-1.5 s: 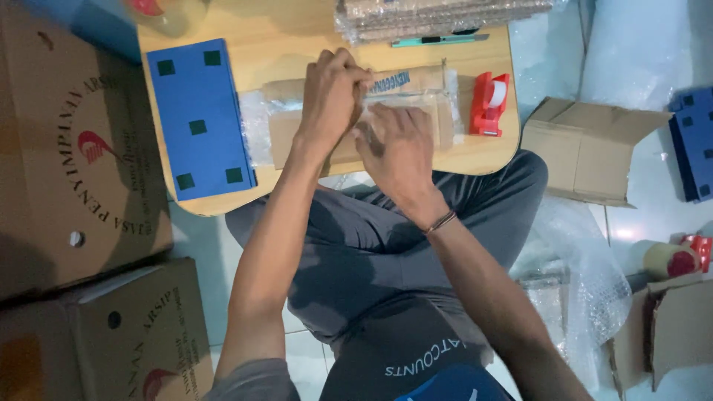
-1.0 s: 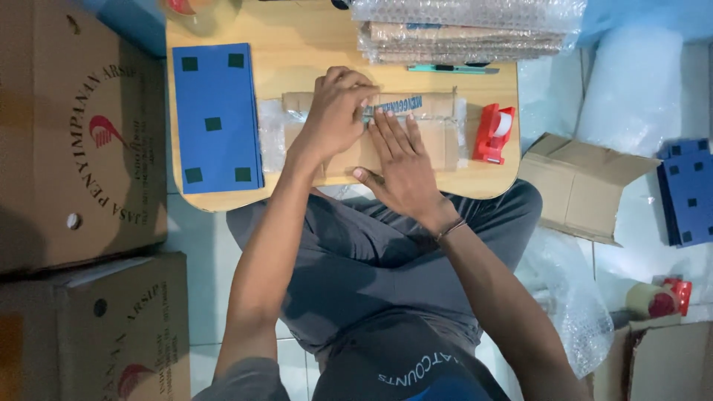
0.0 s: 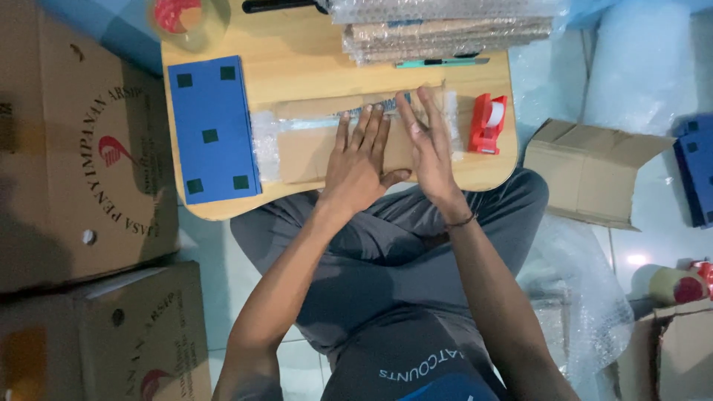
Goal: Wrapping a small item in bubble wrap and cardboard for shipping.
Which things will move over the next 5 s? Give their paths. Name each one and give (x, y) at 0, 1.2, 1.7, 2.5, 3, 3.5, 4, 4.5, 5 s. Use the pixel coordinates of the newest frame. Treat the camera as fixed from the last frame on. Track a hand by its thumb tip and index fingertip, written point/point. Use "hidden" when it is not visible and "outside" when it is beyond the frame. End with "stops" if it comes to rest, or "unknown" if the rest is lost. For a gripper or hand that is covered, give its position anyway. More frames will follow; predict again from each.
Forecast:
cardboard and bubble wrap parcel: (356, 134) (356, 141) (353, 146) (345, 147) stops
clear packing tape roll with red core: (187, 20) (187, 20) (187, 20) (184, 20) (258, 88) (303, 147) (315, 148) (321, 146) (324, 169)
left hand: (411, 173)/(385, 117) (389, 175)/(387, 152) (377, 180)/(375, 181) (192, 62)/(186, 33) (259, 132)/(252, 113) (313, 200)/(305, 182) (327, 192)/(316, 178) (328, 186)/(321, 176) (315, 209)/(321, 189)
right hand: (415, 126)/(421, 89) (404, 235)/(398, 230) (396, 238)/(389, 226) (389, 240)/(385, 232) (365, 201)/(365, 180) (342, 174)/(346, 157) (360, 177)/(361, 171) (391, 174)/(391, 185) (442, 172)/(431, 179)

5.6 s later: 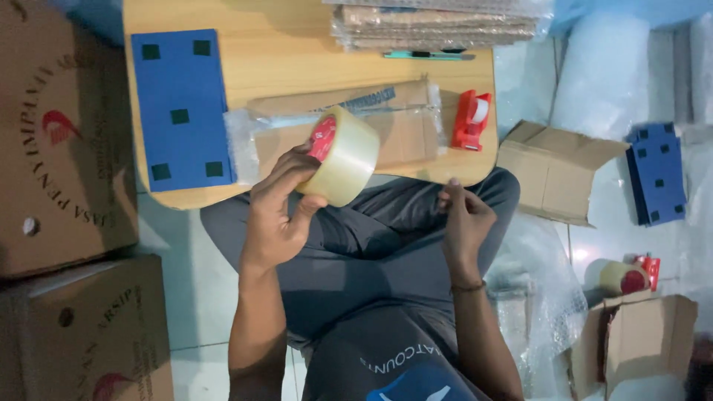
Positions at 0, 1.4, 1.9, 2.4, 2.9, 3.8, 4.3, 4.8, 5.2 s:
clear packing tape roll with red core: (338, 156) (341, 167) (335, 165) (341, 171) (374, 227) (370, 209) (379, 211) (391, 216) (395, 210)
left hand: (324, 196)/(331, 174) (346, 210)/(344, 190) (345, 209)/(342, 192) (348, 221)/(348, 200) (350, 260)/(349, 242) (366, 255)/(370, 198) (366, 251)/(371, 225) (377, 262)/(380, 215) (380, 256)/(385, 217)
right hand: (458, 180)/(443, 192) (366, 201)/(377, 175) (373, 186)/(383, 174) (378, 189)/(387, 182) (377, 269)/(363, 198) (393, 251)/(376, 210) (400, 259)/(384, 224) (407, 250)/(388, 213) (404, 249)/(389, 214)

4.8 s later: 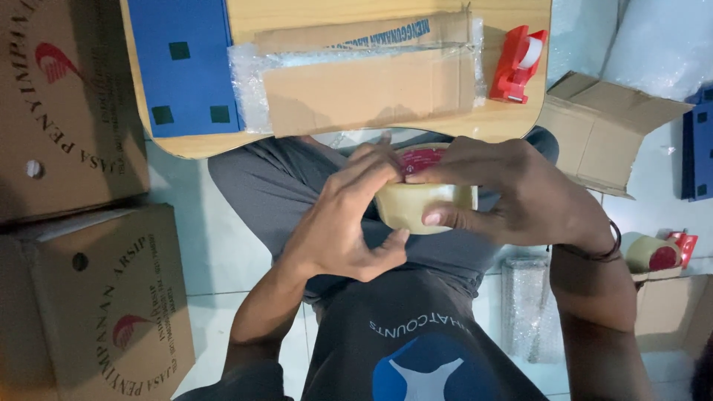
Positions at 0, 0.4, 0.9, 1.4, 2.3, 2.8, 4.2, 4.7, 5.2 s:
clear packing tape roll with red core: (426, 187) (429, 181) (435, 180) (436, 138) (415, 136) (418, 136) (417, 135) (413, 133) (418, 126)
left hand: (401, 236)/(409, 184) (405, 229)/(415, 187) (399, 228)/(412, 190) (434, 190)/(420, 168) (444, 185)/(420, 170) (448, 182)/(425, 166) (437, 172)/(425, 166) (433, 173)/(418, 166) (439, 170)/(414, 155)
right hand: (436, 225)/(418, 182) (432, 224)/(418, 183) (440, 215)/(415, 174) (471, 186)/(454, 165) (441, 187)/(442, 152) (442, 194)/(437, 161) (438, 184)/(428, 157) (432, 186)/(431, 142) (468, 163)/(487, 133)

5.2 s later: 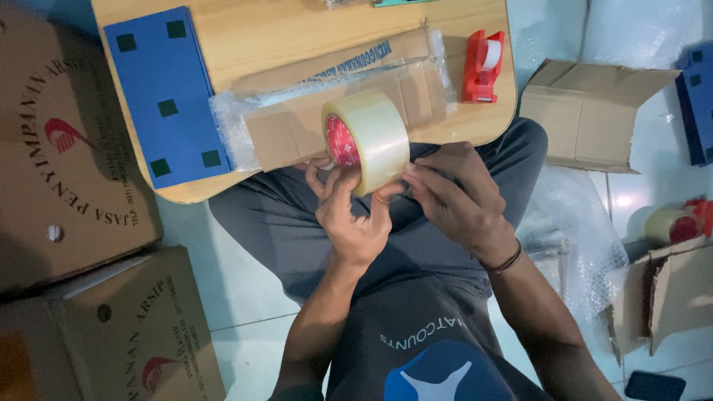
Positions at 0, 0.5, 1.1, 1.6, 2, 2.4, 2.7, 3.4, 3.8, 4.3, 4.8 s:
clear packing tape roll with red core: (365, 141) (371, 145) (385, 154) (395, 174) (420, 217) (414, 195) (411, 194) (386, 201) (386, 209) (380, 237) (328, 202)
left hand: (400, 177)/(372, 167) (393, 176)/(372, 165) (412, 182)/(390, 171) (432, 202)/(407, 174) (427, 253)/(409, 196) (425, 228)/(414, 194) (426, 228)/(416, 196) (413, 216)/(391, 193) (419, 221)/(387, 191) (384, 265)/(366, 251) (354, 198)/(325, 204)
right hand: (415, 167)/(421, 138) (411, 172)/(406, 172) (422, 178)/(422, 180) (446, 203)/(440, 205) (469, 210)/(450, 209) (469, 203)/(452, 207) (470, 204)/(457, 206) (427, 217)/(467, 176) (430, 208)/(455, 198) (437, 212)/(480, 191) (428, 165)/(475, 155)

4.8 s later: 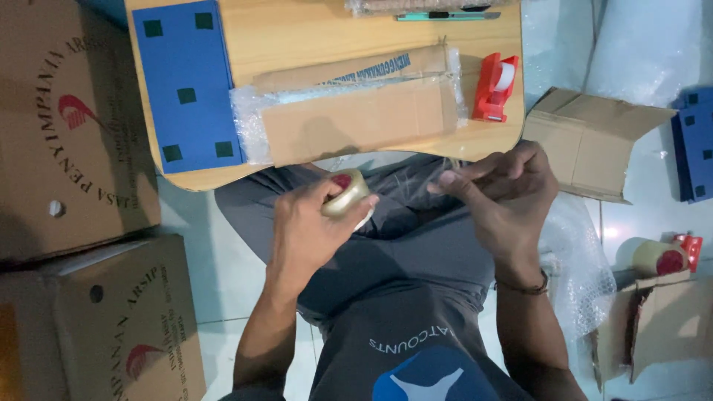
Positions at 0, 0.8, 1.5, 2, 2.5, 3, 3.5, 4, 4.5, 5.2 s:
clear packing tape roll with red core: (348, 198) (314, 177) (263, 148) (279, 102) (263, 137) (229, 116) (253, 114) (264, 111) stops
small red tape dispenser: (495, 87) (495, 87) (495, 87) (495, 87) (495, 87) (495, 87) (511, 85) (524, 83) (529, 92) (521, 94)
left hand: (375, 197)/(343, 200) (346, 180)/(306, 173) (291, 141)/(258, 133) (306, 94)/(258, 83) (274, 161)/(265, 143) (262, 106)/(225, 108) (282, 96)/(238, 81) (288, 96)/(249, 67) (293, 99)/(251, 68) (288, 102)/(254, 73)
right hand: (452, 172)/(499, 168) (467, 118)/(515, 125) (472, 108)/(518, 108) (462, 72)/(505, 77) (509, 74)/(564, 82) (486, 62)/(530, 64) (466, 71)/(494, 64) (464, 71)/(474, 68) (455, 75)/(471, 57) (445, 68)/(442, 64)

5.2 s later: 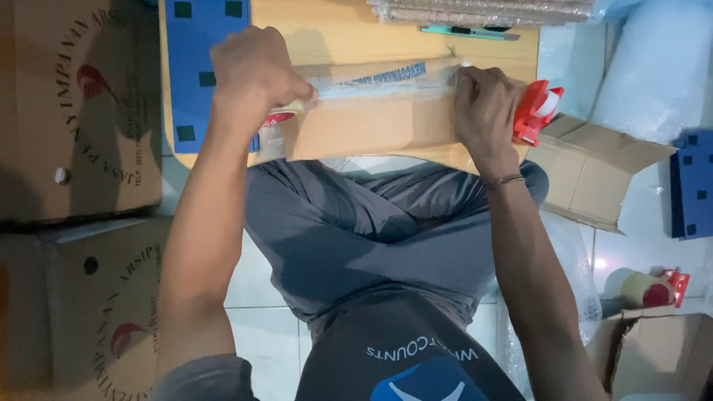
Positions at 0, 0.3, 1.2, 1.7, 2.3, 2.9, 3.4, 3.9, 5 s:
cardboard and bubble wrap parcel: (365, 108) (365, 106) (379, 109) (386, 104) (379, 103) (380, 114) (392, 119) (371, 126) (317, 230)
clear packing tape roll with red core: (278, 109) (280, 107) (277, 93) (263, 102) (253, 111) (251, 112) (271, 122) (247, 132) (268, 200)
left hand: (305, 98)/(273, 66) (303, 96)/(274, 72) (302, 95)/(275, 88) (283, 88)/(247, 77) (283, 97)/(271, 77) (293, 95)/(271, 80) (298, 102)/(262, 117) (277, 108)/(237, 126) (298, 202)/(252, 204)
right hand: (466, 80)/(463, 76) (439, 74)/(476, 78) (397, 94)/(414, 46) (401, 96)/(416, 49) (407, 97)/(417, 48) (330, 104)/(332, 63) (328, 109)/(350, 80) (316, 108)/(339, 77) (342, 181)/(342, 144)

